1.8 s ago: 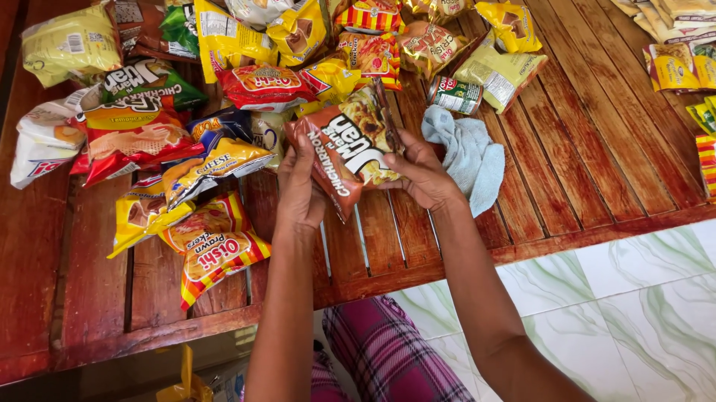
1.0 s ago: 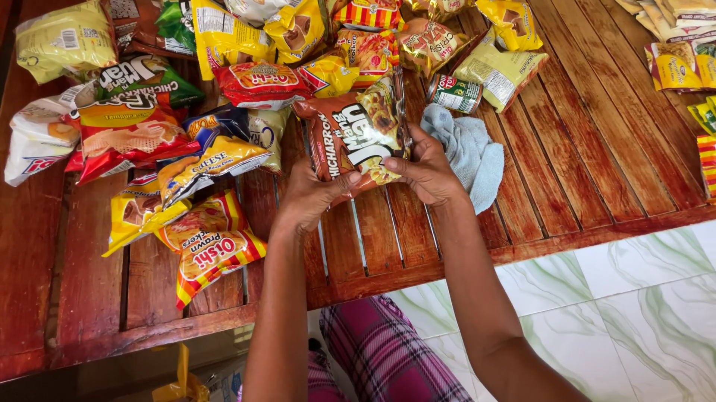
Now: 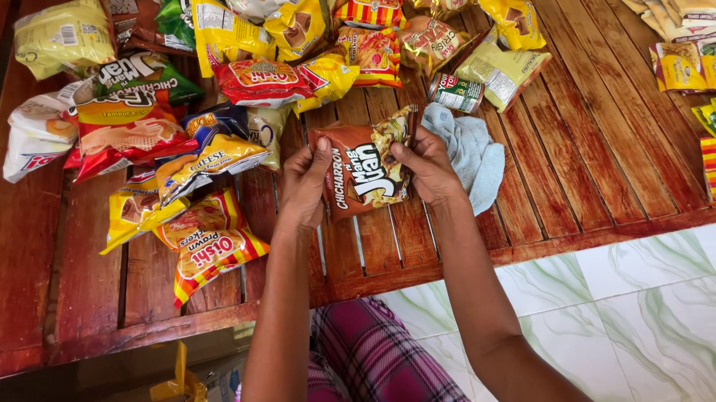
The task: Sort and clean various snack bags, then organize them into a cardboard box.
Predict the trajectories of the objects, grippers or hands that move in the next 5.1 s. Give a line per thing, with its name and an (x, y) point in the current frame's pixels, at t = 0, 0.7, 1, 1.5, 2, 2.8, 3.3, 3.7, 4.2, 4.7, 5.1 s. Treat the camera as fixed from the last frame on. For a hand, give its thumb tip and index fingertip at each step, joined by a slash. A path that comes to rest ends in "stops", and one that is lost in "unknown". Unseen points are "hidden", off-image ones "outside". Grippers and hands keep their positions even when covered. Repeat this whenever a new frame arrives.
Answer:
brown Mang Juan chicharron bag: (364, 165) (342, 132) (348, 157) (346, 168) (358, 170) (362, 173) (361, 166) (344, 159) (356, 180) (359, 160) (325, 143)
light blue cloth: (470, 154) (470, 154) (470, 154) (446, 135) (474, 122) (342, 114) (365, 118) (426, 111) (304, 112) (356, 111) (403, 119)
left hand: (324, 142)/(339, 134) (283, 141)/(296, 123) (292, 141)/(274, 104) (328, 143)/(320, 121) (328, 134)/(327, 130) (356, 141)/(352, 135) (347, 141)/(343, 136) (307, 132)/(305, 124) (338, 140)/(338, 132) (334, 136)/(331, 129) (253, 127)/(263, 128)
right hand: (393, 146)/(392, 134) (412, 130)/(396, 124) (402, 140)/(398, 131) (433, 139)/(448, 114) (472, 136)/(489, 95) (360, 95)/(370, 108) (388, 89)/(394, 105) (469, 69)/(454, 96) (333, 100)/(338, 109) (388, 72)/(391, 106) (423, 68)/(429, 100)

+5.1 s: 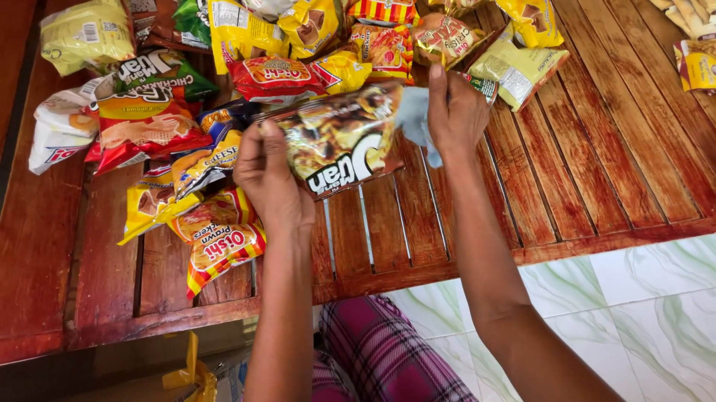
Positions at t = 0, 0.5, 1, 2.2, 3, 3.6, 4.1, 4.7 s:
brown Mang Juan chicharron bag: (338, 143) (337, 120) (380, 140) (217, 135) outside hidden hidden outside
light blue cloth: (416, 121) (426, 154) stops
left hand: (268, 126)/(278, 127) (264, 135)/(263, 130) (320, 134)/(325, 143) (98, 201)/(119, 198) outside unknown
right hand: (437, 69)/(443, 101) (393, 129)/(391, 106) (439, 112)/(422, 106) (292, 69)/(303, 91) outside outside unknown

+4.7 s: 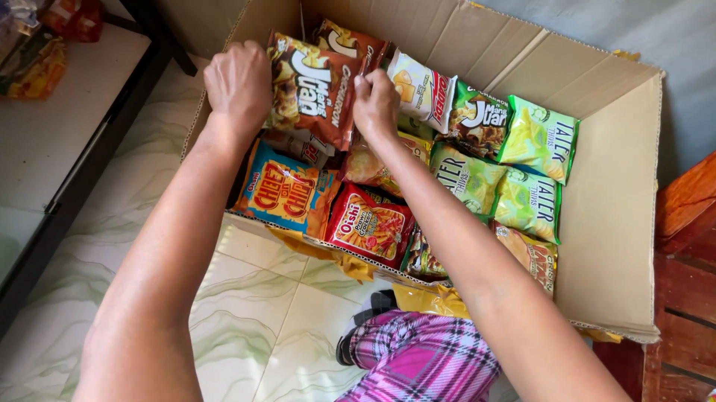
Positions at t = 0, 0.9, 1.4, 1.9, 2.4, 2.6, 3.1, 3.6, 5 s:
brown Mang Juan chicharron bag: (313, 92) (328, 109) (345, 106) (345, 106) hidden hidden hidden hidden hidden
left hand: (248, 73)/(249, 67) (282, 98)/(284, 91) (488, 29)/(480, 22) outside outside outside outside outside outside
right hand: (360, 76)/(365, 90) (368, 101)/(370, 120) (542, 43)/(534, 53) outside outside outside outside outside outside

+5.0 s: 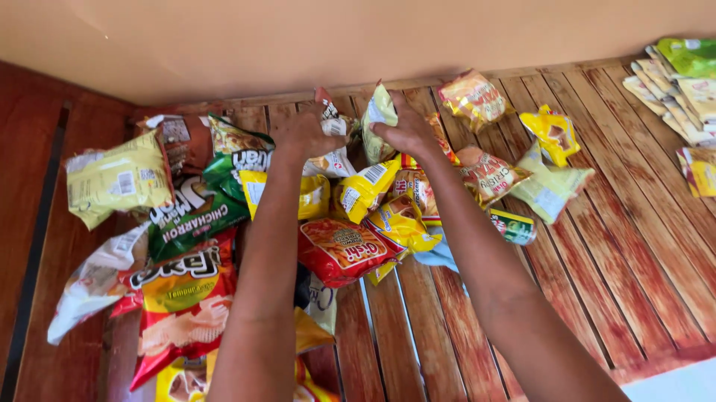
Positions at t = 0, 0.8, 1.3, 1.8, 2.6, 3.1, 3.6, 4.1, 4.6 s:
white Loaded snack bag: (330, 151) (339, 190) (428, 296) (414, 303) (418, 285) stops
cream Oishi Cracklings bag: (379, 123) (435, 315) (453, 284) (474, 253) stops
gold Crispy Patata bag: (490, 176) (490, 176) (490, 176) (490, 176) (500, 161) (503, 156) (515, 115) (288, 224) (229, 260)
gold foil snack bag: (474, 99) (474, 99) (474, 99) (474, 99) (474, 99) (511, 85) outside (149, 122) (129, 152)
yellow Loaded chocolate snack bag: (552, 134) (552, 134) (552, 134) (552, 134) (552, 134) (569, 111) (600, 13) (269, 118) (230, 168)
pale yellow-green snack bag: (550, 185) (550, 185) (550, 185) (550, 185) (550, 185) (562, 165) (591, 116) (331, 229) (280, 241)
left hand: (342, 144)/(319, 99) (353, 198)/(328, 173) (471, 353)/(447, 334) outside/(428, 359) (551, 181)/(550, 103) (511, 173)/(515, 141) (523, 138)/(566, 71) (271, 285)/(252, 234) (228, 314)/(206, 263)
right hand: (373, 126)/(387, 91) (474, 330)/(435, 315) (449, 327)/(435, 304) (512, 294)/(500, 235) (548, 137)/(600, 106) (560, 132)/(573, 116) (591, 64)/(626, 27) (309, 166)/(323, 132) (235, 220)/(236, 182)

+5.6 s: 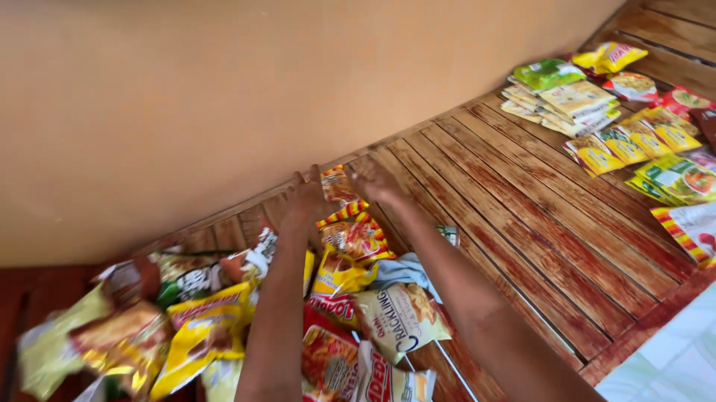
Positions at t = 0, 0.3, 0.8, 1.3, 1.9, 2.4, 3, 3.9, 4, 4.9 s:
red-yellow striped prawn crackers bag: (339, 190) (340, 180) (309, 148) (129, 317) outside outside outside stops
striped orange snack bag with white back: (691, 232) (691, 232) (691, 232) (691, 232) (691, 232) (691, 232) (691, 232) (690, 258) (690, 258) (694, 200)
left hand: (339, 208)/(310, 163) (354, 211)/(327, 169) (319, 188)/(298, 131) (183, 307)/(110, 236) outside outside (466, 301)/(448, 230) (706, 272)/(659, 216) (707, 272)/(655, 217) (697, 215)/(641, 173)
right hand: (347, 172)/(366, 151) (347, 184)/(358, 179) (327, 163)/(325, 157) (186, 244)/(176, 230) outside outside/(182, 356) (513, 250)/(527, 207) outside (712, 252)/outside outside

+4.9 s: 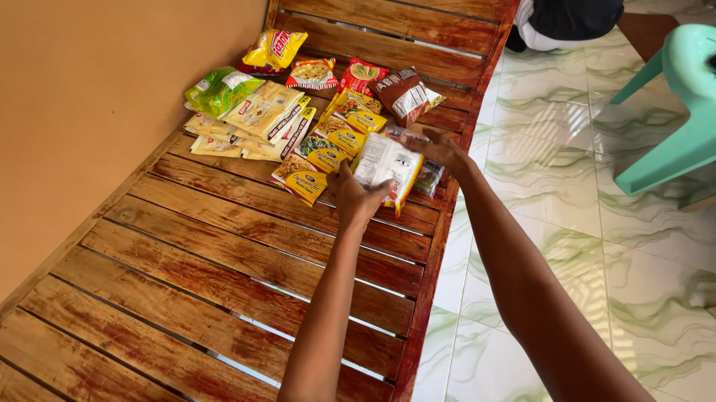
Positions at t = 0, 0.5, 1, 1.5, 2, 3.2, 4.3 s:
striped orange snack bag with white back: (387, 168) (391, 186) (257, 212) outside outside outside outside
green and yellow seasoning sachets: hidden hidden (241, 334) outside outside hidden hidden
clear Ajinomoto seasoning packet: (423, 162) (426, 166) (297, 226) outside outside hidden outside
left hand: (392, 184)/(339, 161) (396, 200)/(359, 164) (260, 259)/(160, 204) outside outside unknown
right hand: (403, 140)/(416, 133) (416, 162)/(414, 164) (292, 168)/(280, 158) outside outside outside outside

